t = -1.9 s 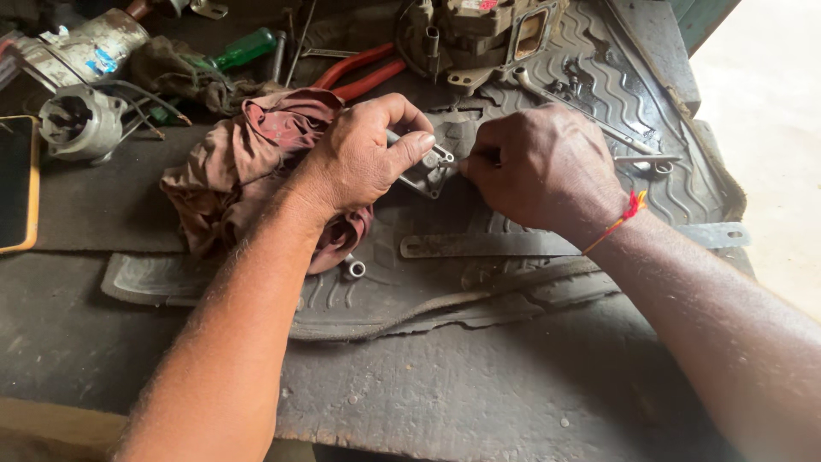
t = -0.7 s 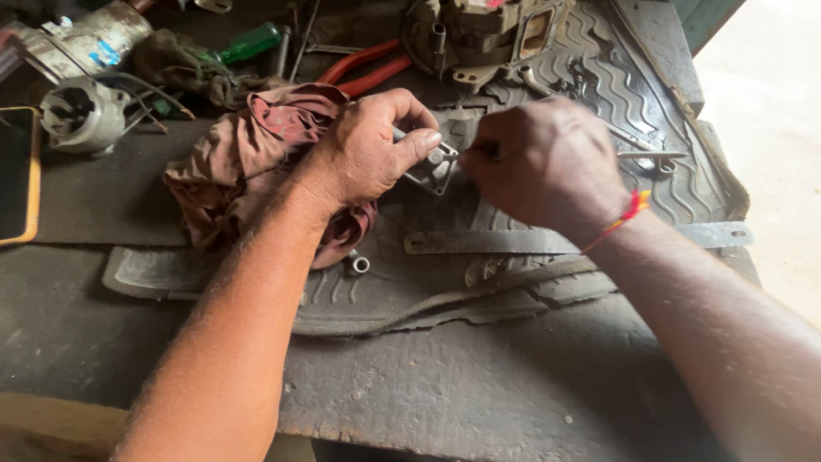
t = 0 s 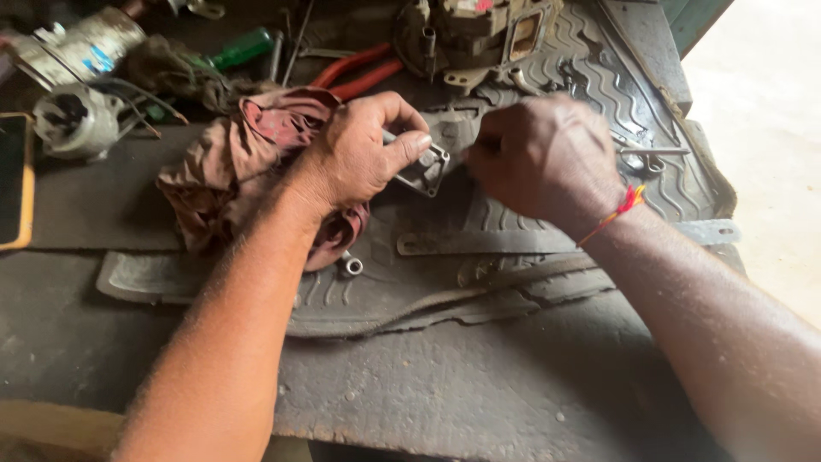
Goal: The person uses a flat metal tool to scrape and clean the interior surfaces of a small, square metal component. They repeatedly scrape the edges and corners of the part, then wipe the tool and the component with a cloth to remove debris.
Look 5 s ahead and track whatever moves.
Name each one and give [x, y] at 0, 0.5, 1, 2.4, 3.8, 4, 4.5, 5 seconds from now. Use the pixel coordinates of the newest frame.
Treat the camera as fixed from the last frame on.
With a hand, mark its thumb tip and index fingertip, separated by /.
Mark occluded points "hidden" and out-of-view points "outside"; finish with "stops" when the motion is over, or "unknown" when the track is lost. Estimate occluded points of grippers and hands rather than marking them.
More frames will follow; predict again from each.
small square metal component: [425, 167] [427, 167] [420, 158] [434, 162] [437, 175] [435, 179] [445, 174] [426, 161]
flat metal hacksaw blade: [559, 240] [559, 240] [559, 240] [479, 150] [467, 142] [457, 159] [470, 144] [450, 154]
left hand: [427, 142]/[419, 131] [426, 143]/[419, 135] [420, 127]/[416, 125] [437, 167]/[415, 137] [419, 191]/[416, 159] [419, 184]/[415, 154] [429, 188]/[421, 157] [424, 178]/[406, 153]
right hand: [465, 151]/[492, 151] [485, 132]/[505, 142] [469, 236]/[479, 198] [490, 158]/[476, 144] [476, 154]/[458, 130] [458, 165]/[456, 156] [476, 152]/[462, 134] [462, 163]/[453, 151]

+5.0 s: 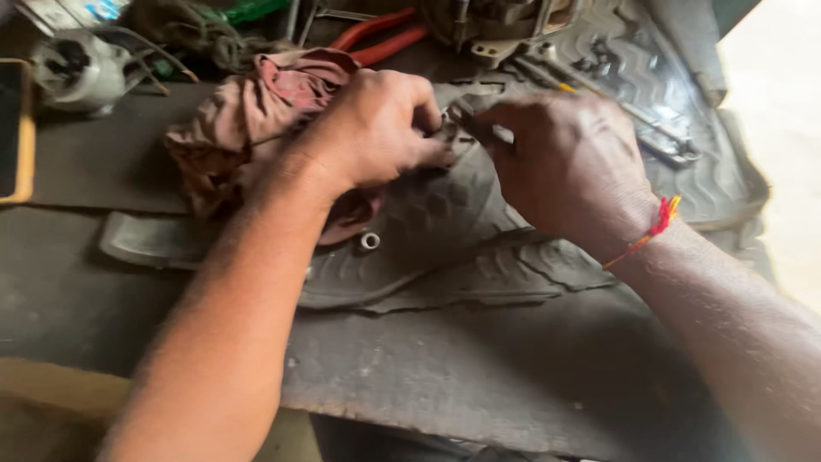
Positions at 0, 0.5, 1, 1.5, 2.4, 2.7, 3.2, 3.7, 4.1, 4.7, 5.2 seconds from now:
flat metal hacksaw blade: [477, 130] [485, 110] [486, 109] [497, 101] [473, 110] [479, 113] [495, 124] [501, 133] [489, 122] [474, 125] [480, 107]
left hand: [445, 154]/[428, 126] [450, 163]/[432, 128] [444, 173]/[434, 119] [445, 176]/[439, 116] [442, 177]/[437, 122] [436, 189]/[465, 96] [422, 200]/[455, 120] [446, 208]/[448, 124] [444, 210]/[447, 129] [451, 207]/[445, 126] [456, 211]/[447, 120]
right hand: [489, 140]/[479, 127] [501, 122]/[485, 106] [498, 123]/[488, 106] [528, 118]/[503, 85] [497, 126]/[466, 103] [501, 125]/[474, 102] [506, 138]/[509, 111] [515, 148]/[488, 107] [510, 145]/[478, 103] [516, 161]/[479, 119] [501, 129]/[471, 90]

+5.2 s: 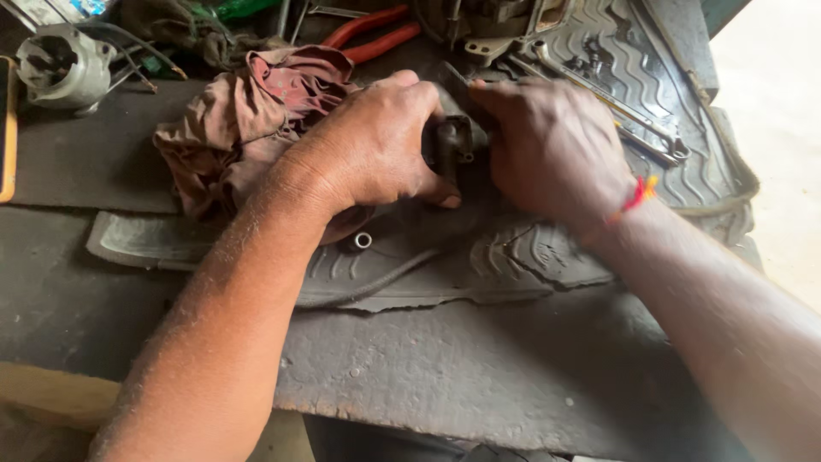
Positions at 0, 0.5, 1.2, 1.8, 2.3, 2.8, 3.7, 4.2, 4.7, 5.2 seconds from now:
small square metal component: [452, 140] [452, 136] [460, 134] [459, 133] [458, 141] [451, 143] [438, 150] [443, 156] [441, 151] [443, 149]
flat metal hacksaw blade: [470, 100] [483, 95] [565, 238] [567, 221] [573, 225] [550, 231] [583, 177] [613, 166] [648, 151] [517, 173]
left hand: [448, 207]/[437, 115] [458, 200]/[426, 114] [464, 174]/[440, 105] [447, 164]/[428, 110] [445, 171]/[431, 116] [436, 173]/[422, 121] [434, 195]/[428, 118] [434, 209]/[447, 115] [443, 219]/[459, 109] [426, 205]/[443, 120]
right hand: [492, 122]/[461, 83] [503, 117]/[482, 78] [508, 141]/[478, 103] [499, 124]/[482, 93] [511, 129]/[491, 98] [483, 139]/[463, 109] [551, 89]/[541, 52] [569, 65]/[553, 37] [597, 68]/[589, 22] [522, 184]/[489, 158]

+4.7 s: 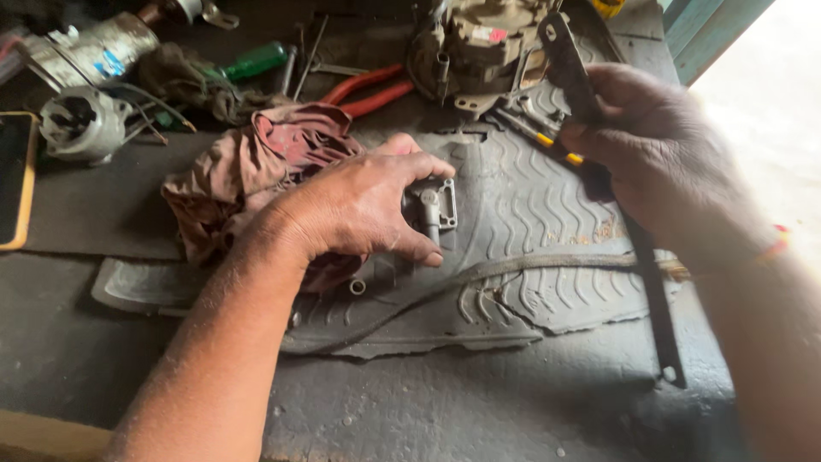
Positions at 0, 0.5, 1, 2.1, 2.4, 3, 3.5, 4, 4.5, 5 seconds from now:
small square metal component: [432, 205] [434, 204] [435, 210] [440, 206] [452, 206] [439, 211] [450, 205] [445, 207] [438, 211] [441, 205]
flat metal hacksaw blade: [621, 205] [504, 223] [517, 167] [486, 199] [500, 196] [484, 202] [488, 192] [488, 197] [485, 202] [495, 206]
left hand: [434, 269]/[448, 167] [419, 255]/[434, 176] [403, 232]/[427, 190] [431, 239]/[433, 186] [443, 241]/[448, 183] [428, 239]/[436, 158] [436, 233]/[447, 157] [422, 235]/[415, 174] [409, 232]/[404, 173] [441, 251]/[412, 173]
right hand: [568, 134]/[559, 94] [509, 234]/[478, 210] [522, 185]/[502, 150] [499, 210]/[483, 195] [504, 212]/[490, 196] [479, 213]/[467, 197] [480, 203]/[471, 184] [485, 212]/[470, 189] [483, 215]/[472, 194] [494, 219]/[484, 194]

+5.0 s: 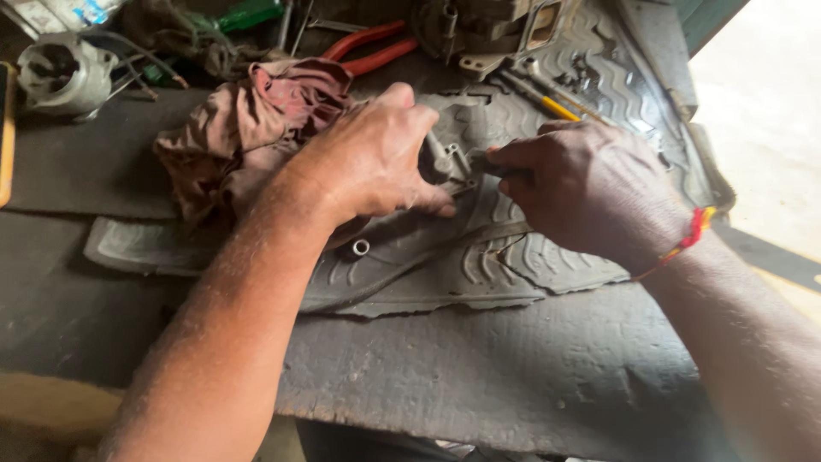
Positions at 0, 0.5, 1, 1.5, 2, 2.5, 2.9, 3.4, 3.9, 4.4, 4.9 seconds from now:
small square metal component: [448, 167] [455, 166] [453, 163] [444, 160] [443, 159] [453, 158] [455, 159] [460, 157] [460, 152] [455, 158] [443, 161]
flat metal hacksaw blade: [505, 169] [503, 174] [506, 169] [467, 155] [460, 139] [474, 135] [476, 137] [493, 132] [491, 145] [541, 103] [500, 151]
left hand: [447, 215]/[418, 132] [456, 212]/[426, 113] [451, 206]/[428, 123] [454, 206]/[420, 116] [454, 202]/[418, 121] [456, 208]/[426, 112] [457, 210]/[432, 111] [462, 203]/[427, 110] [459, 194]/[432, 107] [451, 205]/[451, 114] [437, 195]/[426, 139]
right hand: [504, 182]/[494, 156] [501, 185]/[491, 168] [502, 185]/[490, 162] [487, 166]/[463, 149] [475, 150]/[454, 129] [480, 142]/[458, 123] [487, 142]/[465, 124] [485, 133]/[475, 114] [493, 149]/[488, 138] [557, 102]/[543, 68] [488, 145]/[486, 125]

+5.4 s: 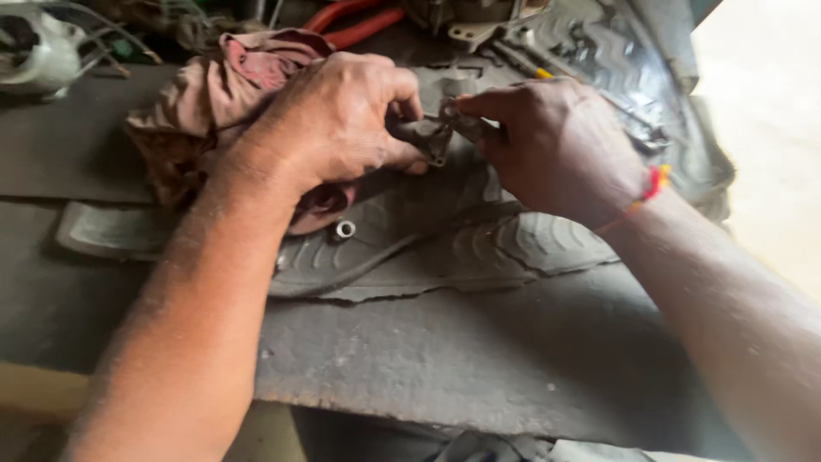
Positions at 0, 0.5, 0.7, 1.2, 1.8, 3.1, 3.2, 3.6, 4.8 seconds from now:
flat metal hacksaw blade: [475, 130] [468, 153] [481, 133] [485, 115] [454, 110] [526, 121] [525, 119] [520, 123] [491, 154]
left hand: [421, 166]/[409, 111] [422, 169]/[407, 113] [420, 172]/[411, 117] [424, 170]/[419, 114] [438, 157]/[420, 110] [426, 197]/[441, 72] [429, 204]/[438, 80] [429, 203]/[432, 100] [436, 211]/[424, 99]
right hand: [484, 132]/[467, 113] [475, 161]/[451, 137] [476, 127]/[470, 121] [466, 104]/[469, 85] [457, 110]/[441, 94] [506, 136]/[504, 101] [508, 129]/[503, 99] [498, 128]/[489, 100] [489, 168]/[481, 136]

